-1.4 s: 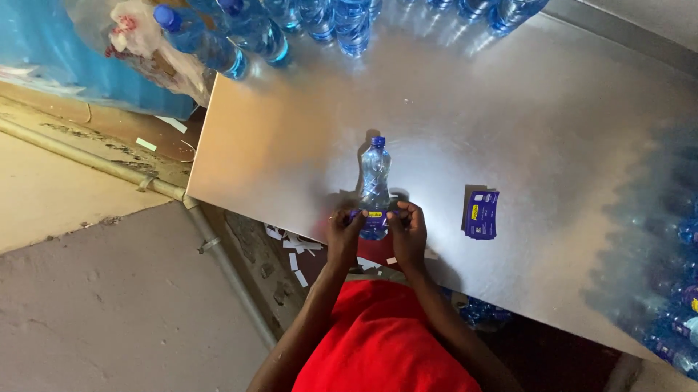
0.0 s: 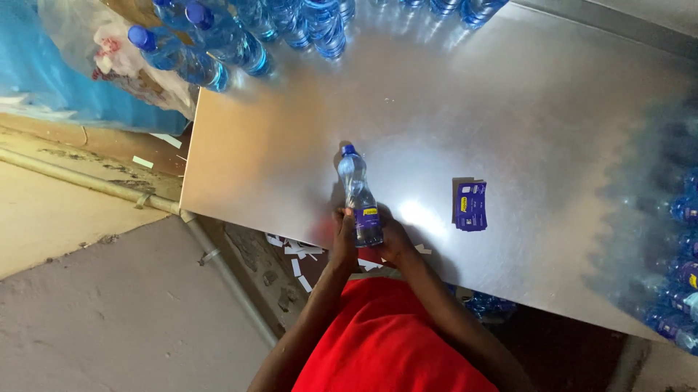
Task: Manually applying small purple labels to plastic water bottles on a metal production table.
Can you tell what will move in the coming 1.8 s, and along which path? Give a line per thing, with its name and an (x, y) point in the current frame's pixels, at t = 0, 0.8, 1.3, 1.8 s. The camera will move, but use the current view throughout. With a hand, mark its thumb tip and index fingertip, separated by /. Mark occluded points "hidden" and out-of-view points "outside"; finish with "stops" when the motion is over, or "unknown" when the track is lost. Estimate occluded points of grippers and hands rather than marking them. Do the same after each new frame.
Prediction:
clear water bottle with blue cap: (359, 197) (606, 264) outside outside
small purple label: (368, 217) (548, 263) (684, 244) (695, 246)
white label backing strips: hidden hidden (405, 256) (376, 255)
left hand: (352, 210)/(353, 215) (474, 238)/(474, 219) (388, 259)/(395, 245) (345, 268)/(347, 265)
right hand: (372, 207)/(367, 202) (572, 251)/(565, 245) outside (493, 207)/(497, 208)

